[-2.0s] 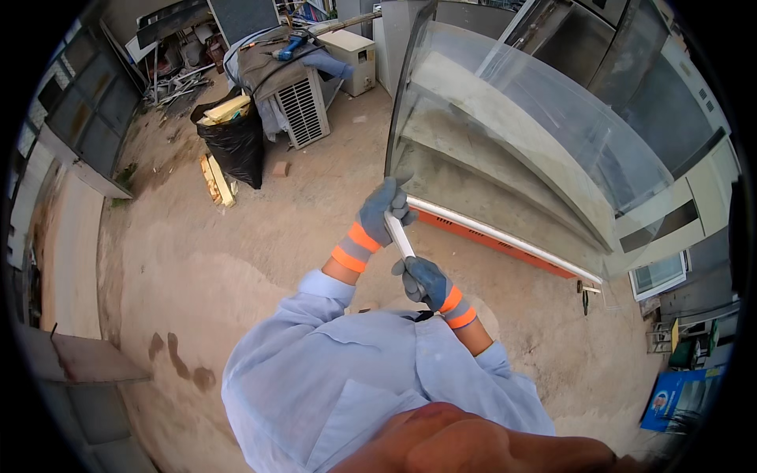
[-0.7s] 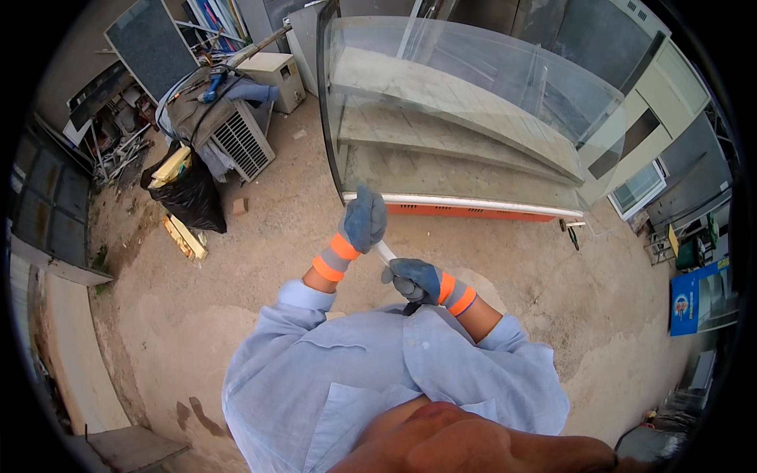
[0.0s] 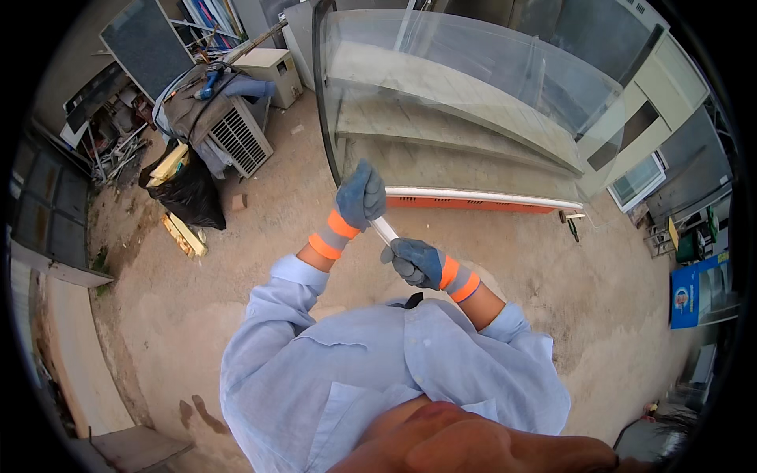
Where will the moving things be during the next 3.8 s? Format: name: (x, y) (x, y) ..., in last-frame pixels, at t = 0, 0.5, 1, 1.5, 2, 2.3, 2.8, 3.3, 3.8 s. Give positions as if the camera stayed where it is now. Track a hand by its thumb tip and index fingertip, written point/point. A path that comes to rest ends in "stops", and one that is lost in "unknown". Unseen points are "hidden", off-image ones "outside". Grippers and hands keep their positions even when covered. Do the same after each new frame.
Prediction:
bent silver metal strip: (384, 231) (399, 194) (414, 206) (415, 218) (408, 247) (400, 260) (384, 259) (305, 239) (226, 233)
left hand: (357, 165)/(374, 185) (377, 187)/(360, 122) (394, 214)/(403, 197) (405, 227)/(402, 221) (396, 245)/(386, 259) (396, 269)/(393, 272) (375, 261)/(383, 277) (289, 243)/(310, 250) (217, 242)/(226, 252)
right hand: (396, 242)/(385, 259) (428, 208)/(434, 207) (430, 215)/(436, 204) (437, 225)/(427, 205) (418, 251)/(415, 243) (426, 259)/(406, 249) (395, 259)/(393, 249) (321, 229)/(301, 220) (235, 222)/(215, 220)

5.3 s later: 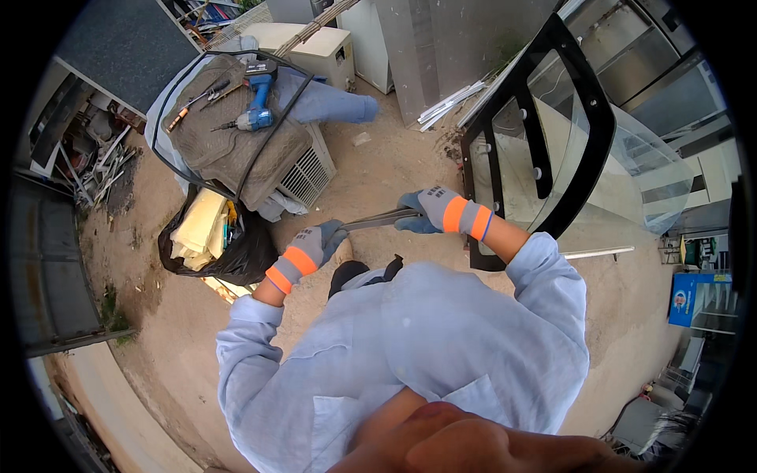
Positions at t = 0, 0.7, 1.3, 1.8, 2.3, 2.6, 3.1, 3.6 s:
bent silver metal strip: (376, 220) (358, 196) (293, 140) (213, 110) (218, 105) (216, 96) stops
left hand: (343, 236)/(340, 232) (321, 202)/(328, 203) (262, 161)/(271, 162) (210, 116)/(207, 121) (201, 117)/(188, 110) (195, 97)/(180, 91) (196, 112)/(187, 114) (332, 97)/(322, 78)
right hand: (401, 225)/(404, 209) (383, 188)/(394, 201) (354, 140)/(361, 134) (381, 164)/(384, 161) (389, 179)/(395, 179) (391, 187)/(398, 184) (404, 209)/(410, 207) (441, 243)/(446, 237)

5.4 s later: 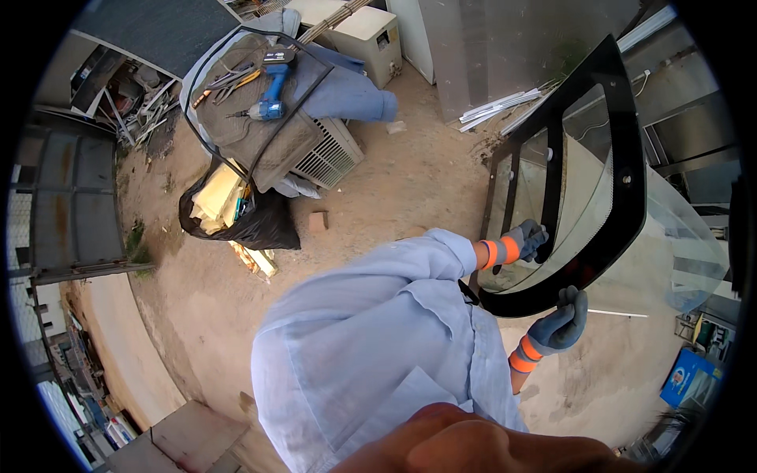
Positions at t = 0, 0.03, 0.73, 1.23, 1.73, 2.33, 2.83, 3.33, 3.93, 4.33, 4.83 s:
dark-handled screwdriver: (228, 73) (228, 73) (228, 73) (228, 73) (228, 73) (231, 72) (261, 80) (332, 105) (512, 300) (521, 290) (528, 290)
left hand: (548, 234)/(537, 236) (547, 234)/(537, 237) (536, 223)/(530, 236) (389, 120)/(392, 128) (216, 81)/(216, 79) (217, 90)/(217, 87) (171, 54)/(170, 55) (328, 47)/(331, 55) (514, 203)/(514, 209) (530, 215)/(530, 217) (529, 220)/(530, 223)
right hand: (567, 304)/(576, 288) (573, 307)/(584, 291) (587, 287)/(603, 275) (596, 281)/(617, 285) (430, 99)/(443, 84) (371, 78)/(372, 63) (337, 85)/(334, 71) (328, 142)/(356, 124) (496, 312)/(516, 306) (509, 301)/(523, 294) (520, 301)/(522, 291)

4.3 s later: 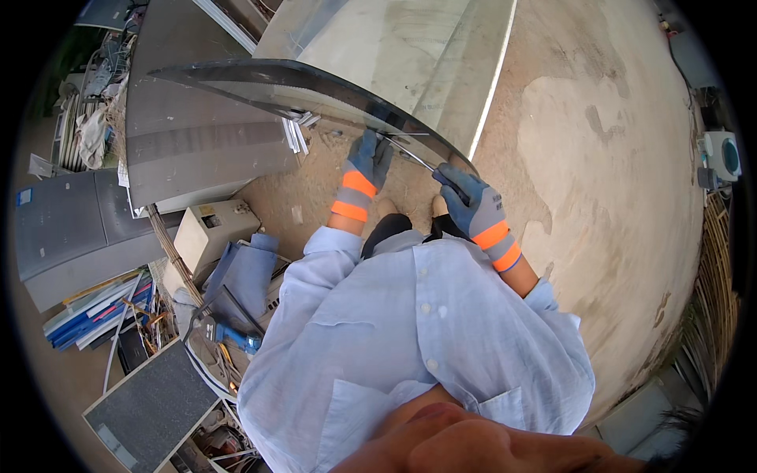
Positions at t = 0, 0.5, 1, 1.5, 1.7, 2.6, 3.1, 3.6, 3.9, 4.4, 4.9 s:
dark-handled screwdriver: (434, 173) (439, 164) (430, 174) (425, 182) (424, 183) (425, 173) (427, 173) (424, 173) (428, 169) (431, 167) (371, 140)
round metal shelf fitting: (380, 136) (379, 137) (379, 137) (380, 137) (378, 137) hidden hidden (371, 135) (371, 135) (367, 162) (293, 157)
left hand: (367, 131)/(372, 129) (371, 134)/(377, 130) (371, 134)/(377, 135) (367, 136)/(375, 138) (365, 139)/(375, 140) (366, 135)/(375, 138) (354, 129)/(372, 141) (375, 136)/(369, 137) (375, 135)/(375, 139) (354, 150)/(373, 165) (280, 144)/(298, 135)
right hand: (447, 188)/(443, 166) (450, 173)/(442, 165) (436, 191)/(435, 169) (432, 201)/(430, 176) (435, 203)/(431, 179) (438, 183)/(430, 174) (439, 187)/(434, 172) (437, 188)/(433, 171) (441, 182)/(437, 165) (445, 180)/(441, 164) (382, 162)/(376, 139)

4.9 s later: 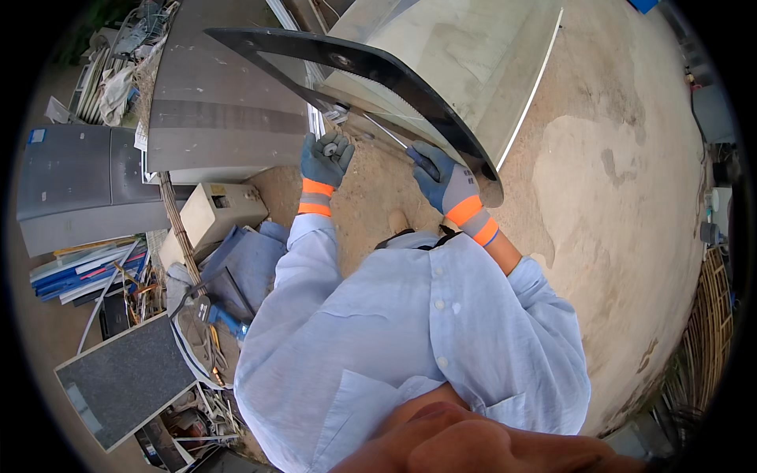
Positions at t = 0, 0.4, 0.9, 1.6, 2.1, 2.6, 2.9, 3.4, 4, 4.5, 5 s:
dark-handled screwdriver: (407, 148) (382, 137) (382, 141) (424, 172) (392, 192) (341, 230) (325, 252) (325, 277) (399, 254) (463, 201) (428, 210)
round metal shelf fitting: (330, 149) hidden hidden (331, 165) (310, 264) hidden hidden hidden hidden hidden hidden
round metal shelf fitting: (339, 110) (341, 109) (336, 115) (328, 155) hidden hidden hidden hidden hidden hidden hidden
left hand: (316, 135)/(334, 130) (334, 105)/(346, 111) (325, 111)/(337, 123) (316, 156)/(331, 152) (295, 259)/(300, 254) (239, 348)/(237, 350) (221, 371)/(222, 371) (207, 363)/(210, 354) (178, 348)/(175, 340) (392, 205)/(396, 202) (403, 204)/(404, 205)
right hand: (418, 171)/(416, 147) (391, 154)/(389, 135) (390, 154)/(386, 141) (437, 185)/(432, 169) (410, 199)/(399, 186) (352, 238)/(346, 224) (335, 264)/(330, 247) (334, 291)/(332, 271) (405, 271)/(410, 253) (461, 208)/(464, 195) (440, 211)/(437, 201)

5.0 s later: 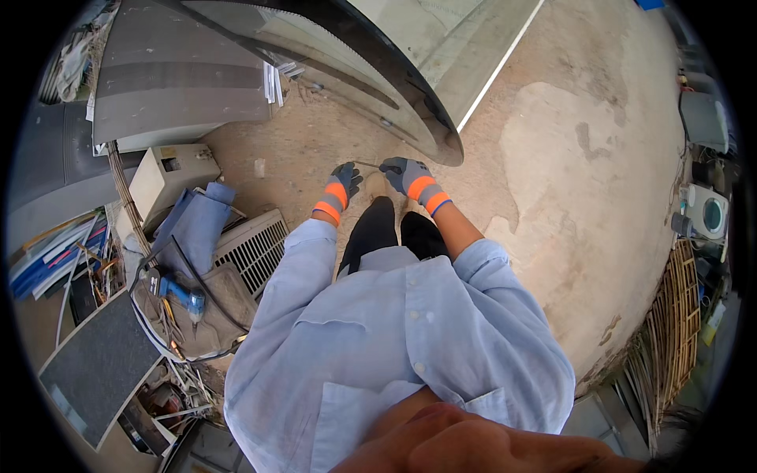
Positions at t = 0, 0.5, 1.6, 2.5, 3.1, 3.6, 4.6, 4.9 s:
dark-handled screwdriver: (380, 167) (412, 150) (410, 158) (407, 156) (407, 157) (410, 152) (411, 155) (401, 157)
left hand: (353, 160)/(355, 161) (380, 124)/(387, 123) (384, 122)/(390, 123) (393, 132)/(397, 133) (385, 128)/(389, 128) (382, 129)/(387, 129) (388, 135)/(390, 127) (395, 135)/(392, 127)
right hand: (393, 168)/(390, 158) (417, 165)/(417, 149) (415, 178)/(414, 159) (410, 176)/(410, 159) (412, 182)/(411, 158) (414, 166)/(414, 149) (414, 165)/(416, 155) (403, 168)/(405, 159)

